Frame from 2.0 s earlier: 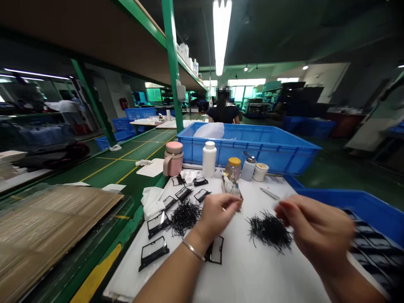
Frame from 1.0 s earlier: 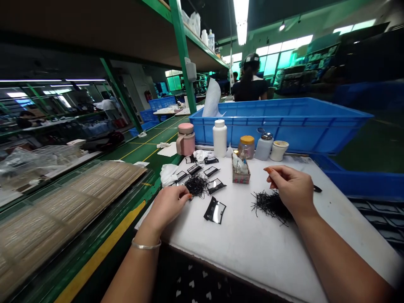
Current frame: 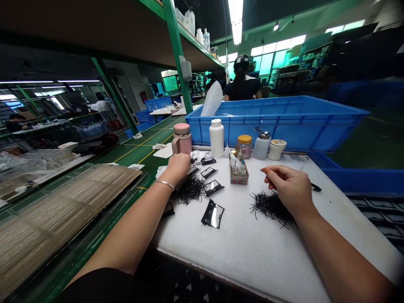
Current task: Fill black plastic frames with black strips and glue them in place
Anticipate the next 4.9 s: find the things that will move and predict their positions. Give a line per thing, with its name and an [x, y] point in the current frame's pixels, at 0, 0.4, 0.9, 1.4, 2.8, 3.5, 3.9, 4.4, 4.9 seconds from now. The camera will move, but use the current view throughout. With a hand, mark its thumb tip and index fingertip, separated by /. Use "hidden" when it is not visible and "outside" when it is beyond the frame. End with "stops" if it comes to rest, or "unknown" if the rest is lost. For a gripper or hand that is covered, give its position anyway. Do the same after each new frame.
black plastic frame with clear window: hidden [240, 159] [261, 175] [265, 181] [262, 158] [253, 166] [252, 167] [243, 169] [243, 172]
thin black strip: hidden hidden hidden hidden hidden [261, 200] [259, 198] [244, 176] [242, 177]
left hand: [190, 163]/[189, 165] [230, 158]/[229, 163] [254, 175]/[254, 178] [258, 183]/[260, 185] [274, 219]/[279, 226] [262, 194]/[262, 202] [257, 195]/[260, 197] [242, 172]/[245, 174] [240, 172]/[243, 173]
right hand: [264, 169]/[263, 173] [262, 172]/[256, 173] [267, 169]/[261, 161] [263, 177]/[259, 159] [271, 165]/[268, 167] [262, 169]/[261, 173] [260, 170]/[259, 173] [251, 176]/[245, 174] [249, 179]/[242, 175]

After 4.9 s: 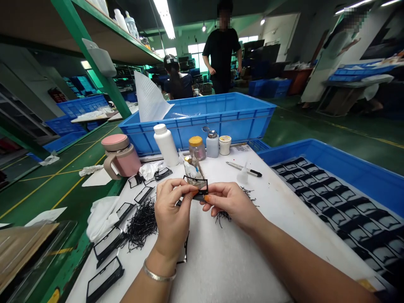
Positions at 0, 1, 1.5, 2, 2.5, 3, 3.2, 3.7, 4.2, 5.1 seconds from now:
left hand: [193, 189]/[197, 189] [194, 191]/[199, 191] [196, 187]/[190, 176] [197, 189]/[193, 185] stops
right hand: [203, 197]/[196, 192] [203, 193]/[203, 200] [206, 193]/[200, 194] [207, 196]/[201, 190] [206, 194]/[203, 194] [208, 197]/[198, 188] [209, 196]/[199, 188] [212, 196]/[199, 191] [205, 194]/[199, 194] [205, 193]/[205, 206]

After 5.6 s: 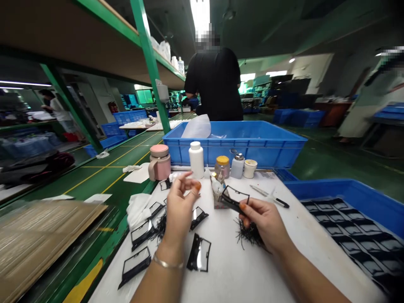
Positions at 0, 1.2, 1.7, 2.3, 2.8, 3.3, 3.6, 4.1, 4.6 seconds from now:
black plastic frame with clear window: [235, 199] [231, 200] [233, 199] [232, 199] [233, 197] [230, 201] [228, 203] stops
right hand: [240, 204]/[238, 210] [236, 201]/[234, 210] [239, 199]/[237, 208] [236, 201]/[233, 202] [238, 201]/[235, 202] [235, 206]/[232, 206] [234, 208]/[229, 208] stops

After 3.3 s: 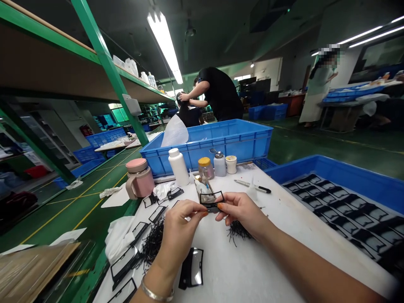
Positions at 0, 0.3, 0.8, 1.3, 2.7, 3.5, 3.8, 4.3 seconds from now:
black plastic frame with clear window: [211, 200] [210, 202] [209, 204] [210, 204] [216, 209] stops
right hand: [216, 204]/[215, 205] [215, 207]/[212, 208] [214, 209]/[212, 209] [214, 208]/[211, 209] [214, 217]/[217, 214] [215, 219]/[216, 216] [213, 218]/[215, 215] [213, 215]/[217, 218]

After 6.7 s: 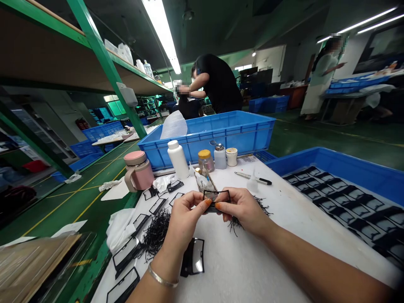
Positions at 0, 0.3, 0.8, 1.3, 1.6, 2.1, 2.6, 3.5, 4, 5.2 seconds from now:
left hand: [211, 198]/[209, 204] [209, 197]/[209, 198] [209, 198]/[209, 201] [210, 198]/[210, 201] [210, 199]/[209, 202] [211, 199]/[211, 202] [208, 197]/[209, 201] [205, 194]/[209, 199] [205, 195]/[210, 199] [208, 206]/[221, 200]
right hand: [216, 205]/[218, 207] [217, 202]/[219, 204] [216, 205]/[219, 206] [218, 209]/[219, 207] [220, 211]/[220, 207] [222, 212]/[222, 207] [217, 202]/[217, 204] [222, 188]/[215, 202] stops

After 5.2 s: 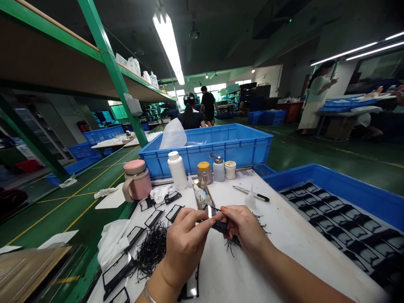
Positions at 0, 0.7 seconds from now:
black plastic frame with clear window: [217, 219] [206, 210]
left hand: [206, 224]/[219, 219] [208, 218]/[205, 219]
right hand: [220, 206]/[216, 222] [213, 213]/[209, 210]

